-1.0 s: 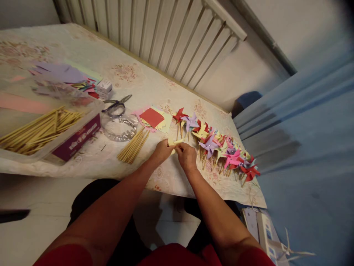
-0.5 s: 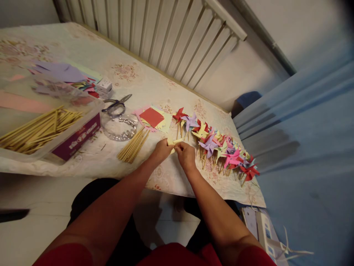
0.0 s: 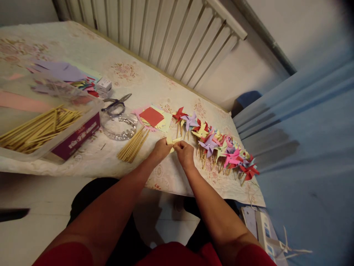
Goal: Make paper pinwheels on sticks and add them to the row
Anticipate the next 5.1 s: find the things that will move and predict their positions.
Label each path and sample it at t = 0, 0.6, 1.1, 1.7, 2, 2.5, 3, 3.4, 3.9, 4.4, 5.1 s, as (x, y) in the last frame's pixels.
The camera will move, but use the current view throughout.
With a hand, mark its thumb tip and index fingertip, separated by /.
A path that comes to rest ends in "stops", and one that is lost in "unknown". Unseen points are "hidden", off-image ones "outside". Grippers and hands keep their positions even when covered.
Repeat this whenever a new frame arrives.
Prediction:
pale yellow paper pinwheel: (173, 143) (172, 142) (172, 143) (174, 143) (173, 143) (174, 144) (176, 145) (173, 157) (178, 172) (183, 186) (167, 193)
left hand: (172, 145)/(173, 143) (172, 145)/(173, 142) (172, 145)/(173, 142) (174, 146)/(174, 143) (174, 146)/(174, 141) (176, 146)/(178, 141) (177, 150)/(180, 147) (179, 159)/(178, 152) (186, 177)/(181, 168) (190, 193)/(184, 180) (171, 197)/(166, 190)
right hand: (175, 145)/(174, 148) (175, 145)/(174, 147) (175, 145)/(174, 147) (175, 145)/(176, 146) (175, 145)/(177, 148) (176, 146)/(177, 148) (177, 147)/(178, 149) (178, 157)/(179, 161) (184, 174)/(186, 177) (205, 186)/(202, 184) (206, 188)/(201, 183)

